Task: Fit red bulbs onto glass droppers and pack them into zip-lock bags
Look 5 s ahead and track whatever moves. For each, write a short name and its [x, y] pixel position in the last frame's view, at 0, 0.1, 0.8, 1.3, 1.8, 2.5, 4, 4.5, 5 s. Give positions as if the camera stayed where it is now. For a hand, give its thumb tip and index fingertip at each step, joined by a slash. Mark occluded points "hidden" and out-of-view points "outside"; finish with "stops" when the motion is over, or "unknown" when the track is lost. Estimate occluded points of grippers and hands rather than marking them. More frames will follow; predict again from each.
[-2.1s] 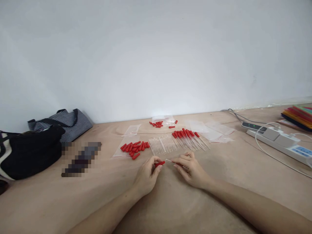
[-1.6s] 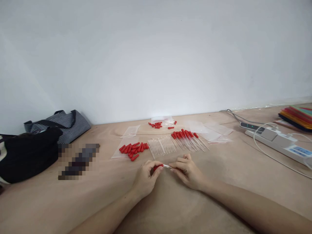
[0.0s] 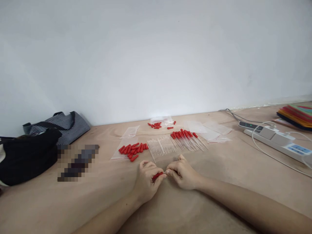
red rubber bulb: [158, 175] [159, 175] [173, 136] [174, 136] hidden hidden hidden hidden hidden
clear glass dropper tube: [171, 172] [172, 172] [180, 144] [180, 143] hidden hidden hidden hidden hidden
red rubber bulb: hidden hidden hidden hidden [131, 154] [159, 167] [156, 173] [157, 172] [170, 135]
clear glass dropper tube: hidden hidden hidden hidden [175, 143] [173, 164] [169, 170] [169, 170] [177, 144]
left hand: [165, 174]/[164, 180] [165, 176]/[163, 180] [147, 158]/[146, 155] [139, 158]/[138, 155] [137, 155]/[135, 157] [161, 169]/[164, 167] [161, 172]/[160, 177] [162, 172]/[161, 176] [148, 160]/[145, 148]
right hand: [169, 172]/[169, 179] [168, 172]/[169, 179] [181, 146]/[180, 151] [177, 139]/[178, 142] [173, 140]/[175, 141] [176, 167]/[170, 167] [169, 170]/[169, 175] [167, 169]/[167, 176] [179, 148]/[176, 150]

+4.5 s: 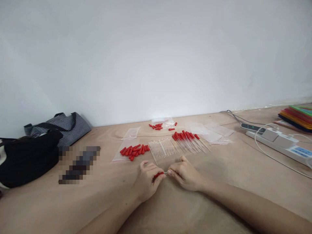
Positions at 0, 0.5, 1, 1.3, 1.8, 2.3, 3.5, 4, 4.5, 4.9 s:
red rubber bulb: [159, 174] [172, 136] [182, 136] hidden hidden hidden hidden hidden hidden hidden
clear glass dropper tube: [172, 172] [179, 145] [187, 143] hidden hidden hidden hidden hidden hidden hidden
red rubber bulb: hidden hidden hidden hidden [135, 151] [161, 167] [161, 172] [160, 174] [161, 176] [160, 167]
clear glass dropper tube: hidden hidden hidden hidden [175, 145] [179, 159] [174, 170] [173, 171] [174, 174] [172, 167]
left hand: [164, 174]/[164, 178] [150, 162]/[147, 149] [140, 157]/[140, 153] [143, 153]/[141, 149] [140, 150]/[139, 150] [158, 168]/[160, 167] [163, 172]/[165, 174] [164, 174]/[164, 177] [165, 176]/[166, 180] [159, 167]/[162, 165]
right hand: [170, 171]/[170, 178] [182, 149]/[178, 151] [184, 140]/[185, 140] [174, 141]/[177, 144] [174, 141]/[175, 144] [184, 161]/[180, 160] [179, 171]/[171, 172] [174, 171]/[172, 174] [172, 172]/[173, 178] [176, 167]/[174, 168]

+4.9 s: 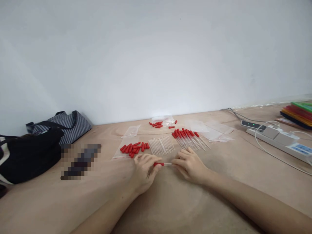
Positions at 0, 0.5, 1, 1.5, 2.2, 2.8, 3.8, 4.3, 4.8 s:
red rubber bulb: [159, 164] [174, 136] hidden hidden hidden hidden hidden hidden hidden
clear glass dropper tube: [171, 164] [180, 144] hidden hidden hidden hidden hidden hidden hidden
red rubber bulb: hidden hidden [139, 150] [155, 161] [160, 168] [158, 166] [159, 173] [161, 165] [171, 137]
clear glass dropper tube: hidden hidden hidden [173, 145] [178, 158] [171, 167] [173, 171] [174, 168] [177, 144]
left hand: [158, 165]/[162, 162] [141, 153]/[140, 149] [143, 151]/[141, 151] [152, 163]/[152, 163] [161, 169]/[164, 171] [160, 167]/[162, 167] [165, 173]/[165, 176] [161, 167]/[161, 158] [144, 155]/[142, 153]
right hand: [175, 164]/[173, 165] [180, 143]/[180, 143] [175, 140]/[176, 143] [173, 141]/[175, 143] [182, 161]/[176, 158] [175, 170]/[170, 170] [173, 171]/[172, 176] [176, 167]/[174, 170] [175, 140]/[176, 142]

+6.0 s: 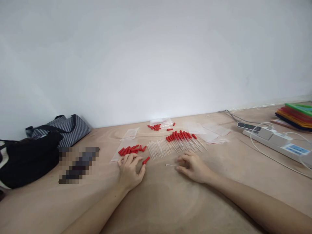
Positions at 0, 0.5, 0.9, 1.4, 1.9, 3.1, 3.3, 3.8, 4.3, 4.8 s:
red rubber bulb: [146, 161] [157, 162] [161, 162] [161, 163] [159, 167] [158, 172] [157, 169] [159, 146] [168, 139] hidden
clear glass dropper tube: [174, 166] [176, 160] [174, 162] [173, 163] [171, 168] [171, 169] [170, 167] [169, 154] [173, 147] hidden
left hand: [143, 163]/[144, 160] [155, 165]/[157, 162] [159, 165]/[162, 162] [161, 165]/[165, 165] [161, 167]/[164, 167] [163, 172]/[164, 175] [162, 169]/[163, 171] [149, 158]/[147, 149] [142, 156]/[142, 153] [145, 150]/[143, 149]
right hand: [179, 168]/[178, 164] [178, 160]/[177, 163] [177, 162]/[176, 165] [174, 165]/[173, 168] [173, 170]/[171, 172] [170, 168]/[168, 174] [169, 167]/[167, 172] [174, 156]/[175, 162] [173, 143]/[174, 146] [170, 144]/[170, 146]

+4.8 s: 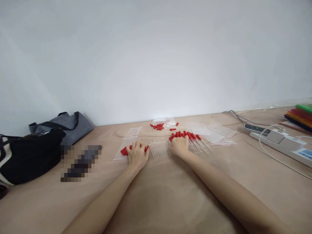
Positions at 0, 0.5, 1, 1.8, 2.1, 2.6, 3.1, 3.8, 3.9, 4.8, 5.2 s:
red rubber bulb: hidden [141, 150] [165, 174] [160, 168] [160, 170] [161, 173] [160, 171] [170, 138] [170, 138] hidden hidden
clear glass dropper tube: hidden [172, 142] [176, 161] [173, 168] [173, 170] [174, 171] [174, 170] [176, 147] [176, 146] hidden hidden
red rubber bulb: hidden hidden hidden hidden hidden hidden hidden hidden hidden [137, 149] [145, 154]
left hand: [148, 149]/[146, 149] [144, 149]/[145, 149] [164, 175]/[170, 169] [162, 168]/[164, 169] [163, 170]/[164, 171] [166, 173]/[165, 176] [166, 172]/[166, 174] [145, 154]/[145, 149] [142, 153]/[141, 148] [140, 152]/[140, 153] [146, 154]/[146, 155]
right hand: [173, 145]/[173, 146] [173, 142]/[175, 144] [183, 163]/[179, 163] [176, 170]/[172, 170] [176, 171]/[171, 171] [175, 170]/[174, 175] [173, 169]/[174, 176] [175, 147]/[177, 152] [174, 145]/[175, 149] [170, 144]/[172, 146] [170, 142]/[172, 145]

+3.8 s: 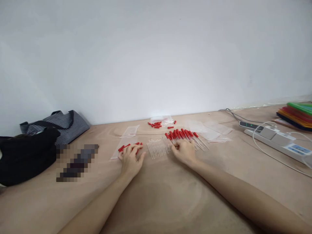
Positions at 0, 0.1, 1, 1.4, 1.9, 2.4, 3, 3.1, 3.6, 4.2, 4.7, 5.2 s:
red rubber bulb: hidden hidden [135, 148] [143, 152] [160, 169] [160, 164] [160, 170] [161, 171] [160, 172] [158, 160] [166, 137] hidden
clear glass dropper tube: hidden hidden [167, 145] [168, 143] [179, 156] [172, 165] [173, 169] [173, 170] [173, 171] [170, 165] [172, 145] hidden
left hand: [143, 152]/[143, 148] [140, 152]/[139, 147] [138, 150]/[138, 151] [144, 152]/[144, 154] [162, 169]/[165, 170] [161, 166]/[163, 166] [163, 171]/[164, 173] [163, 171]/[164, 173] [165, 173]/[165, 176] [154, 159]/[158, 157] [139, 150]/[139, 148] [142, 145]/[141, 145]
right hand: [173, 145]/[175, 150] [172, 143]/[173, 147] [167, 142]/[170, 144] [168, 140]/[170, 143] [184, 160]/[176, 157] [175, 168]/[169, 166] [177, 168]/[171, 171] [174, 169]/[172, 171] [172, 170]/[173, 177] [172, 165]/[171, 167] [170, 141]/[170, 143] [167, 142]/[168, 143]

